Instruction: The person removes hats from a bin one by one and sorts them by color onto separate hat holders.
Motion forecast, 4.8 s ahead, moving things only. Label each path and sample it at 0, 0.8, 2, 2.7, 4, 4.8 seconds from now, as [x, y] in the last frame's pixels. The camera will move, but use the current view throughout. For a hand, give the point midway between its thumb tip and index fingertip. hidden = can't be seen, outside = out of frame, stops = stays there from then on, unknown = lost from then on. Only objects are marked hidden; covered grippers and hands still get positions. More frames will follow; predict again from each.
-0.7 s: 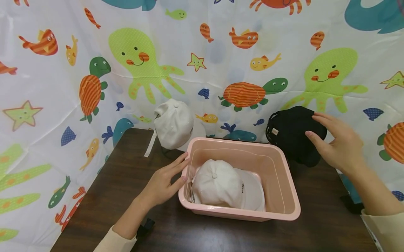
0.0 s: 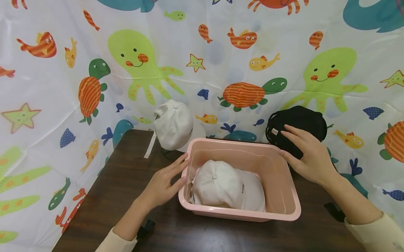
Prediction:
right hand: [278, 143] [255, 158] [235, 174] [230, 181] [231, 183] [237, 179]

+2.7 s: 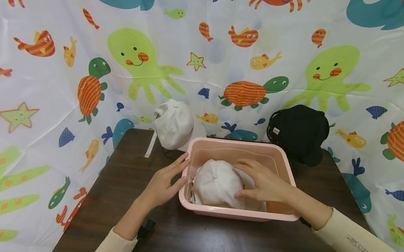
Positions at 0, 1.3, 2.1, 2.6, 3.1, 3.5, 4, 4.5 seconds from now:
white baseball cap with black lettering: [225, 185] [224, 185] [225, 184] [229, 180] [233, 176] [236, 170] [238, 157] [235, 143]
right hand: [230, 181] [232, 183] [237, 179] [243, 172] [249, 162] [252, 155] [255, 143] [253, 128]

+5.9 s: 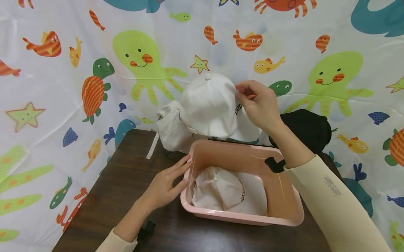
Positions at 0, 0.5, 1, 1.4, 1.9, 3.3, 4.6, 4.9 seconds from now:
white baseball cap with black lettering: [217, 107] [206, 100] [195, 92] [184, 97] [178, 112] [177, 124] stops
right hand: [233, 90] [222, 83] [211, 74] [197, 82] [189, 96] [189, 115] [206, 106] [214, 110]

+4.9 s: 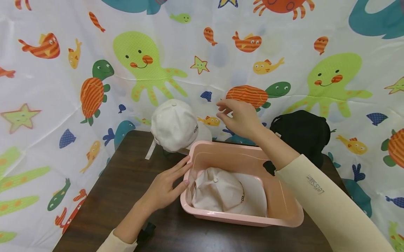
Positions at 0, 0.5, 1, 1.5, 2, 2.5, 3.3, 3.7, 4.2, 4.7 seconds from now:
right hand: [213, 110] [222, 124] [230, 135] [233, 151] [236, 164] [232, 174] [226, 183] [225, 186] stops

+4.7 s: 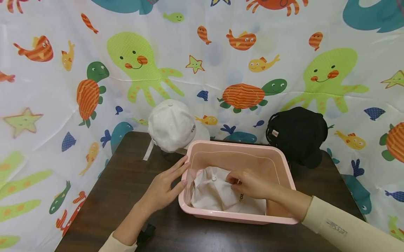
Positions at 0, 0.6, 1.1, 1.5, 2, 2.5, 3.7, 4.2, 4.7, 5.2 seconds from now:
white baseball cap with black lettering: [225, 191] [225, 190] [227, 188] [229, 186] [232, 183] [233, 178] [234, 146] [230, 131] [223, 121] [211, 110]
right hand: [225, 187] [229, 183] [234, 180] [237, 175] [243, 170] [246, 163] [248, 129] [245, 115] [237, 105] [227, 94]

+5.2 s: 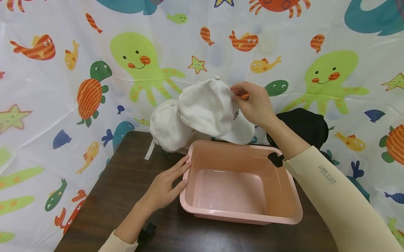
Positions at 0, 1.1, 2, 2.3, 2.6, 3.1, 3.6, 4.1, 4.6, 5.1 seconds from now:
white baseball cap with black lettering: [213, 110] [184, 101] [173, 112] [172, 116] [174, 119] [174, 122] stops
right hand: [229, 94] [197, 85] [184, 96] [183, 98] [183, 101] [184, 106] [186, 111] [187, 112] [197, 110] unknown

